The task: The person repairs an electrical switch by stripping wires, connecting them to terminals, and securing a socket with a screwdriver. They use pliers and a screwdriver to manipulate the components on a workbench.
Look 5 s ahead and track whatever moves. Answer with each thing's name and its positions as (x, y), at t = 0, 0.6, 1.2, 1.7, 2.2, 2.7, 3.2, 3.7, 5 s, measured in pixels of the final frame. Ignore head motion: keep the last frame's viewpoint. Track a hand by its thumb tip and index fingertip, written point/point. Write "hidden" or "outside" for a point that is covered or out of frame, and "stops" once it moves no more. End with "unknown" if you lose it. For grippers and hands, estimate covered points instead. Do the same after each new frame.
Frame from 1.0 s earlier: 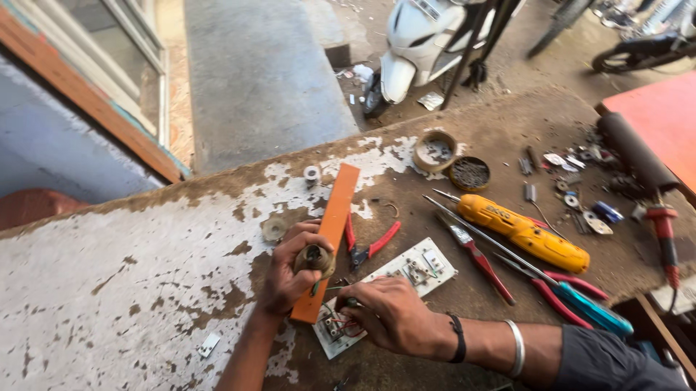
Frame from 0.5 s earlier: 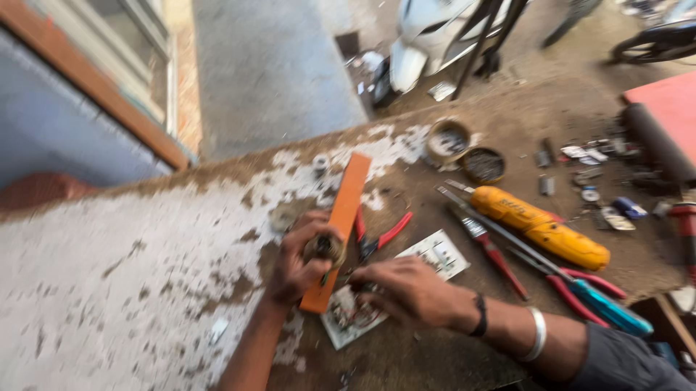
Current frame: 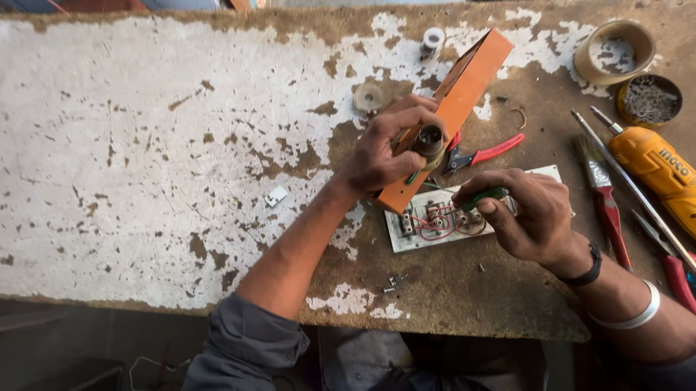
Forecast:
small green-handled screwdriver: (480, 199) (469, 211) (466, 209) (462, 219) (464, 222) (461, 224) (465, 223) (459, 223) (504, 184)
right hand: (479, 203)/(469, 188) (465, 217)/(454, 197) (469, 223)/(454, 167) (467, 227)/(448, 188) (463, 236)/(445, 204) (450, 243)/(449, 218) (463, 241)/(438, 201) (445, 237)/(444, 206) (490, 200)/(478, 155)

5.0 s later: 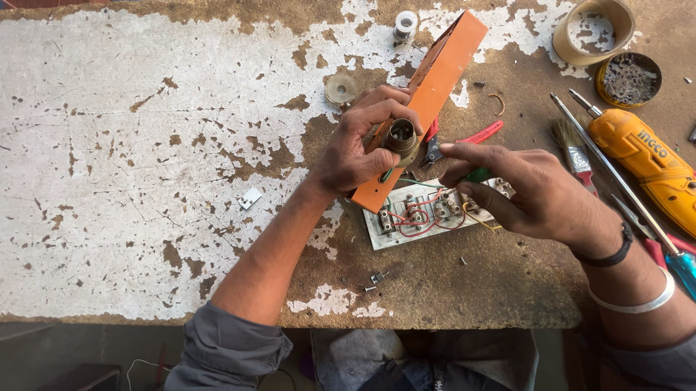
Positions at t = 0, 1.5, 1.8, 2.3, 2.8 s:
right hand: (462, 193)/(445, 148) (481, 194)/(461, 206) (471, 186)/(481, 213) (476, 192)/(457, 213) (446, 187)/(444, 180)

